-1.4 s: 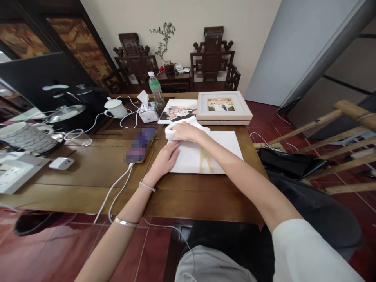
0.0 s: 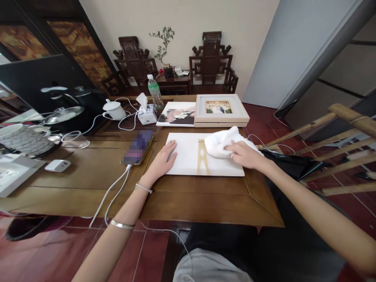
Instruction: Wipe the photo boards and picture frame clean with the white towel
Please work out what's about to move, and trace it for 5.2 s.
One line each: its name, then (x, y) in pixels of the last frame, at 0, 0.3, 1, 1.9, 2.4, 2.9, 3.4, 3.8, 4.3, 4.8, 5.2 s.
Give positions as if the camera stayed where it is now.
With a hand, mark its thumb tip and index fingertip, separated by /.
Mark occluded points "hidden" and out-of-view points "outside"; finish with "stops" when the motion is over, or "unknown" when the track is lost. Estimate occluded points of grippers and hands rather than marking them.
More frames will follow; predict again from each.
white towel: (228, 145) (221, 129) (237, 174) (205, 151) (204, 156) (198, 129) (199, 174) (197, 150) (184, 146) (203, 164) (198, 135)
left hand: (177, 153)/(179, 144) (177, 153)/(179, 144) (177, 153)/(179, 144) (178, 153)/(178, 144) (177, 153)/(178, 143) (175, 152)/(178, 143) (174, 152)/(179, 143) (174, 152)/(179, 143) (153, 140)/(166, 131) (174, 147)/(178, 143) (178, 151)/(181, 144)
right hand: (234, 154)/(224, 158) (225, 134)/(217, 137) (240, 196)/(220, 196) (202, 170)/(189, 168) (202, 174)/(189, 173) (191, 133)/(186, 135) (186, 199)/(180, 193) (190, 162)/(183, 162) (175, 165)/(168, 161) (195, 183)/(192, 187) (188, 140)/(183, 140)

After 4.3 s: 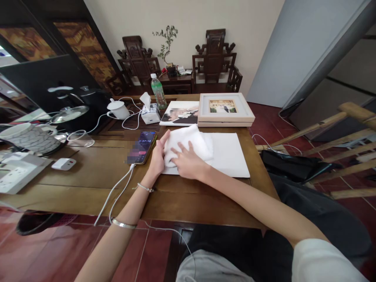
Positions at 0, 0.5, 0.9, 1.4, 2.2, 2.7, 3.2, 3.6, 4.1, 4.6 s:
white towel: (188, 146) (207, 165) (202, 134) (189, 131) (244, 166) (231, 146) (226, 131) (245, 174) (227, 143) (208, 145)
left hand: (156, 140)/(169, 131) (178, 147)/(182, 143) (181, 151)/(184, 144) stops
right hand: (179, 165)/(171, 161) (200, 184)/(196, 188) (192, 140)/(186, 140) (182, 130)/(180, 135) (245, 185)/(234, 187) (234, 154)/(228, 158) (227, 135)/(221, 139) (245, 192)/(236, 199) (226, 144)/(217, 145) (207, 165)/(192, 159)

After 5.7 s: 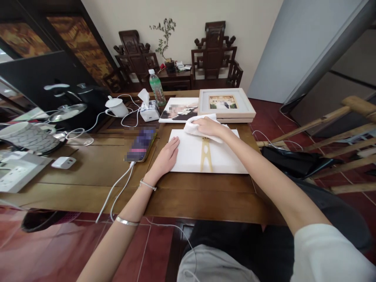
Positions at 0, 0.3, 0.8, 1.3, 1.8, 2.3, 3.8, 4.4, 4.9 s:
white towel: (203, 127) (203, 134) (204, 170) (202, 133) (190, 153) (206, 156) (237, 135) (238, 156) (227, 127)
left hand: (178, 149)/(182, 140) (178, 149)/(182, 140) (178, 149)/(182, 140) (178, 149)/(181, 140) (164, 138)/(173, 131) (181, 147)/(184, 141) stops
right hand: (200, 128)/(193, 132) (198, 146)/(188, 144) (194, 195)/(184, 189) (195, 142)/(187, 141) (179, 173)/(173, 170) (200, 171)/(195, 173) (241, 142)/(228, 142) (244, 169)/(232, 170) (226, 128)/(220, 132)

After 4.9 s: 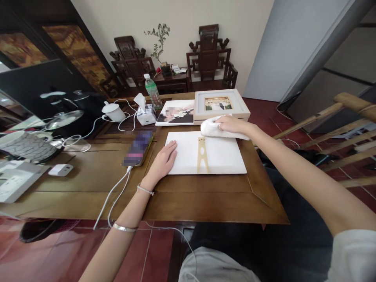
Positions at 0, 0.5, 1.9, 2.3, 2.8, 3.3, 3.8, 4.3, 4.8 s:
white towel: (222, 128) (237, 165) (209, 178) (202, 152) (201, 136) (202, 173) (195, 140) (195, 145) (198, 167)
right hand: (221, 129)/(216, 133) (241, 182)/(228, 185) (200, 203)/(193, 202) (205, 169)/(186, 167) (198, 152)/(185, 148) (190, 198)/(187, 199) (192, 154)/(179, 153) (189, 167)/(180, 161) (188, 189)/(183, 188)

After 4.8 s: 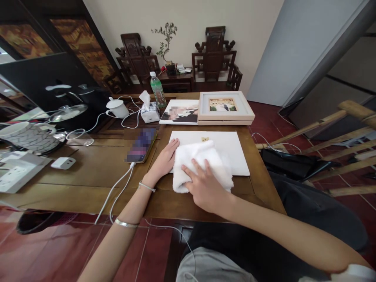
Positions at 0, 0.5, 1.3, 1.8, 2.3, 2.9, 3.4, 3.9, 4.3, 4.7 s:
white towel: (201, 167) (196, 139) (205, 139) (177, 132) (223, 129) (239, 165) (227, 129) (238, 158) (238, 165) (228, 132)
left hand: (178, 151)/(183, 142) (174, 143)/(177, 135) (181, 150)/(185, 144) (181, 151)/(185, 149) (181, 152)/(183, 144) stops
right hand: (191, 188)/(185, 187) (183, 153)/(180, 150) (200, 150)/(192, 150) (166, 140)/(164, 140) (219, 135)/(212, 139) (248, 188)/(228, 185) (223, 135)/(216, 133) (243, 176)/(224, 172) (247, 183)/(226, 179) (226, 138)/(219, 138)

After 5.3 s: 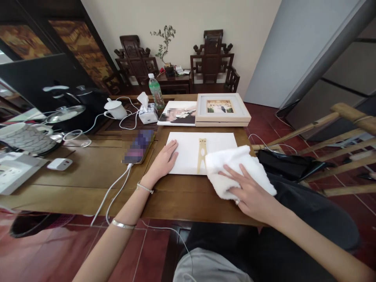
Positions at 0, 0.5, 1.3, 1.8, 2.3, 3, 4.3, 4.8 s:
white towel: (237, 173) (225, 146) (215, 170) (209, 149) (206, 135) (206, 167) (203, 168) (194, 141)
left hand: (178, 153)/(181, 144) (178, 152)/(180, 144) (178, 153)/(180, 144) (178, 152)/(180, 144) (178, 152)/(180, 144) (176, 151)/(178, 143) (176, 151)/(179, 144) (170, 144)/(174, 138)
right hand: (242, 198)/(228, 199) (230, 159)/(217, 159) (201, 192)/(197, 191) (210, 167)/(193, 164) (201, 148)/(190, 144) (194, 187)/(189, 187) (198, 187)/(187, 188) (185, 155)/(181, 150)

